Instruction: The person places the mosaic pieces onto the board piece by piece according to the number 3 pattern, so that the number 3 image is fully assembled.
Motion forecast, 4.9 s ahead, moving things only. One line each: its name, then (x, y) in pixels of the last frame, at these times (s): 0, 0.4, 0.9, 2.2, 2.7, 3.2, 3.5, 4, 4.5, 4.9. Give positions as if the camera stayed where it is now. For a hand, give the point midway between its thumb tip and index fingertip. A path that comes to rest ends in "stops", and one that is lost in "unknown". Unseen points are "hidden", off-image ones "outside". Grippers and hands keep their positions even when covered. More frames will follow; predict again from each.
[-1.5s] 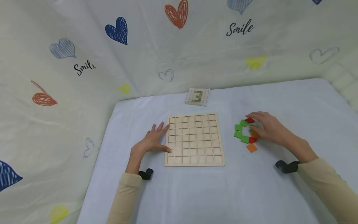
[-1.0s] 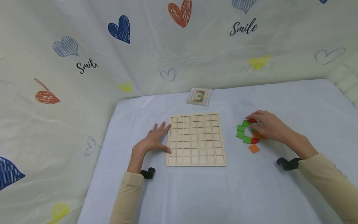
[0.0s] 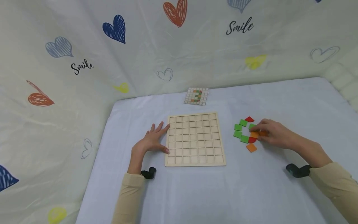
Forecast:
orange square tile: (255, 134) (255, 134) (249, 130) (205, 122) (193, 123) (186, 124) stops
right hand: (260, 136) (261, 135) (254, 130) (212, 122) (199, 123) (192, 124) (191, 124) (192, 124) (201, 122) (210, 122)

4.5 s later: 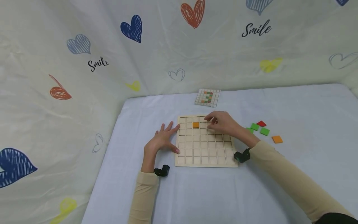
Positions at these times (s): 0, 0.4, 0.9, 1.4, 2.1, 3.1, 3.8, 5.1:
green square tile: (255, 127) (255, 127) hidden hidden (254, 126) (252, 125) (246, 123) (226, 122)
right hand: (211, 124) (220, 124) (233, 125) (248, 125) (259, 127) (258, 123) (254, 123) (233, 122)

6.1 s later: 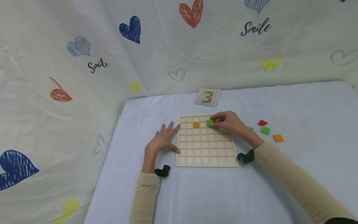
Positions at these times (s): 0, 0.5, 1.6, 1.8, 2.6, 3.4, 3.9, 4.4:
right hand: (216, 123) (211, 123) (212, 124) (215, 123) (238, 122) (259, 121) (266, 124) (263, 123)

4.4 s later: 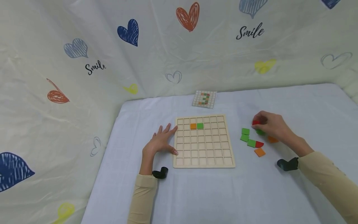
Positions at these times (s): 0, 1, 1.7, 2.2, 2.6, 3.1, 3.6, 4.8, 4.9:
red quarter-circle tile: (256, 123) (239, 123) (220, 124) (210, 125) stops
right hand: (259, 124) (244, 124) (225, 123) (215, 124) (214, 124) (213, 124) (217, 123) (251, 131) (250, 132)

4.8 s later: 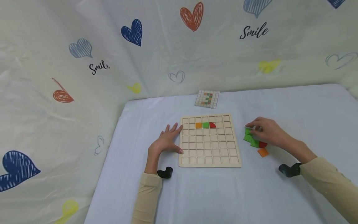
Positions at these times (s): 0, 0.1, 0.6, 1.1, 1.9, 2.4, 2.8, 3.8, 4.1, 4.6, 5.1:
green square tile: (248, 131) (248, 131) (248, 131) (242, 131) (224, 131) (216, 130) (214, 130) stops
right hand: (254, 131) (254, 132) (253, 129) (248, 129) (230, 130) (222, 130) (220, 130) (221, 130) (229, 130) (248, 133) (261, 139)

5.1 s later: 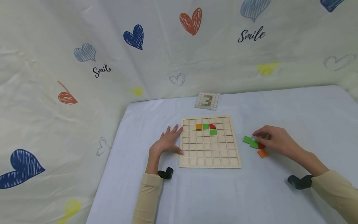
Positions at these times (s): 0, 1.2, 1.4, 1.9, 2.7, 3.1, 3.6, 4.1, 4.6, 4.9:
orange square tile: (263, 153) (262, 154) (258, 153) (244, 145) (230, 139) (224, 139) (216, 138) stops
right hand: (260, 140) (264, 156) (261, 152) (249, 144) (237, 140) (230, 140) (223, 139) (221, 139) (222, 139) (228, 139)

